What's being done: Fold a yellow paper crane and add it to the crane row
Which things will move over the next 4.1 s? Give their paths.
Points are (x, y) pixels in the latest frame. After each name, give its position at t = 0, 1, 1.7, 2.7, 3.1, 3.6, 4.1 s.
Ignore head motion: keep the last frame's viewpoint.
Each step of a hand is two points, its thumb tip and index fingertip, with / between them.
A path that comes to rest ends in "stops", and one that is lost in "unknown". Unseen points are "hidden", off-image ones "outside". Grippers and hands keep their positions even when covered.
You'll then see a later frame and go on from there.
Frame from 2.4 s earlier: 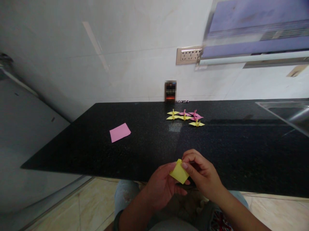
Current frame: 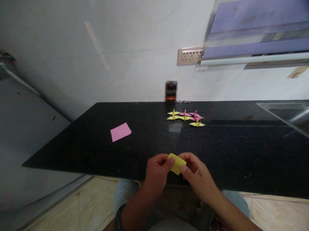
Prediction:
yellow origami paper: (177, 164) (174, 161) (173, 162) (178, 160) (175, 160) (176, 156) (175, 157)
left hand: (175, 159)/(176, 162) (172, 157)/(173, 159) (170, 156)/(172, 158) (175, 157)/(177, 167) (168, 154)/(175, 163) (176, 163)/(178, 160) (176, 163)/(178, 159)
right hand: (179, 165)/(176, 160) (176, 164)/(179, 173) (185, 153)/(179, 163) (181, 151)/(182, 156) (177, 157)/(177, 159) (180, 159)/(183, 153) (182, 159)/(182, 158)

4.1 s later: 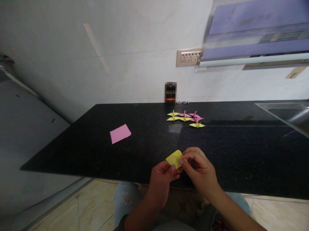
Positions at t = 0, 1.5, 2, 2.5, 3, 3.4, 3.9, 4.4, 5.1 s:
yellow origami paper: (175, 159) (176, 162) (177, 160) (179, 164) (177, 164) stops
left hand: (176, 165)/(179, 161) (171, 162)/(172, 165) (167, 160)/(171, 163) (176, 169)/(177, 175) (171, 169)/(170, 162) (180, 181)/(178, 168) unknown
right hand: (182, 161)/(182, 160) (182, 161)/(181, 167) (184, 159)/(185, 171) (182, 162)/(181, 167) (183, 163)/(183, 163) (186, 167)/(186, 161) (185, 171)/(184, 163) (182, 167)/(180, 165) (181, 165)/(181, 166)

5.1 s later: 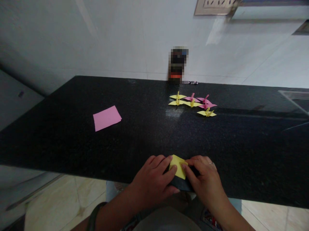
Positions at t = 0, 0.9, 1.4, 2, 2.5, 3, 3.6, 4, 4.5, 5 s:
yellow origami paper: (178, 166) (186, 172) (189, 182) (187, 185) (187, 183) (188, 177) (181, 172) (183, 170) (178, 173) (183, 183)
left hand: (178, 191)/(178, 169) (182, 172)/(190, 167) (184, 181)/(193, 180) (184, 189)/(193, 186) (179, 181)/(188, 176) (189, 196)/(192, 180) (181, 181)/(184, 173) (179, 177)/(178, 173) (171, 170)/(170, 164) (183, 179)/(183, 182)
right hand: (185, 166)/(184, 166) (190, 172)/(188, 171) (192, 185)/(188, 183) (195, 190)/(190, 190) (200, 184)/(193, 184) (204, 179)/(195, 175) (202, 182)/(191, 177) (188, 181)/(191, 177) (186, 188)/(189, 193) (188, 180)/(188, 187)

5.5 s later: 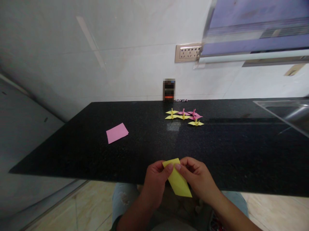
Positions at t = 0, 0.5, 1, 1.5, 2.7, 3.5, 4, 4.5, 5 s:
yellow origami paper: (177, 177) (178, 177) (175, 172) (173, 170) (173, 169) (174, 166) (175, 168) (176, 177) (176, 175)
left hand: (173, 165)/(175, 168) (171, 165)/(172, 168) (171, 168)/(170, 167) (169, 166)/(169, 167) (168, 163)/(167, 163) (172, 163)/(172, 163) (175, 167)/(173, 165) (177, 168)/(177, 173) (177, 167)/(175, 172)
right hand: (177, 165)/(178, 172) (176, 169)/(178, 173) (183, 166)/(184, 170) (183, 163)/(184, 169) (182, 160)/(181, 166) (184, 158)/(182, 163) (183, 160)/(182, 168) (180, 164)/(179, 169) (179, 162)/(179, 170)

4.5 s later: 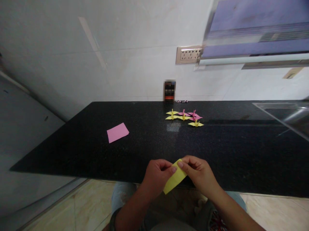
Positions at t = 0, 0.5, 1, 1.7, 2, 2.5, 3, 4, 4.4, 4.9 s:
yellow origami paper: (175, 176) (176, 175) (175, 170) (176, 175) (177, 176) (174, 176) (181, 184) (181, 186) (181, 186) (178, 185)
left hand: (177, 168)/(176, 173) (177, 167)/(175, 171) (174, 163)/(173, 167) (175, 162)/(182, 167) (176, 163)/(183, 168) (173, 161)/(180, 165) (180, 167)/(188, 177) (181, 171)/(185, 174) stops
right hand: (179, 163)/(179, 169) (179, 162)/(178, 169) (179, 160)/(181, 165) (182, 160)/(180, 158) (183, 162)/(183, 157) (183, 162)/(183, 159) (182, 161)/(183, 163) (180, 163)/(183, 167) (181, 164)/(184, 167) (182, 164)/(185, 169)

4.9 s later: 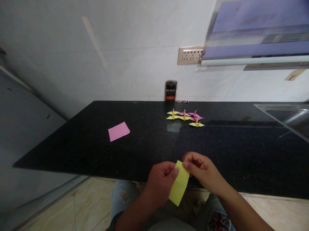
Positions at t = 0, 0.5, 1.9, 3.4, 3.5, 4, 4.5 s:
yellow origami paper: (179, 183) (181, 180) (182, 172) (171, 164) (164, 160) (173, 166) (176, 169)
left hand: (180, 170)/(184, 173) (182, 173)/(183, 177) (180, 169)/(178, 164) (166, 158)/(167, 160) (164, 156)/(164, 158) (170, 161)/(170, 164) (172, 163)/(173, 167)
right hand: (183, 163)/(186, 168) (183, 163)/(184, 168) (191, 158)/(191, 158) (181, 159)/(181, 166) (184, 156)/(183, 162) (176, 158)/(173, 166) (178, 154)/(177, 162)

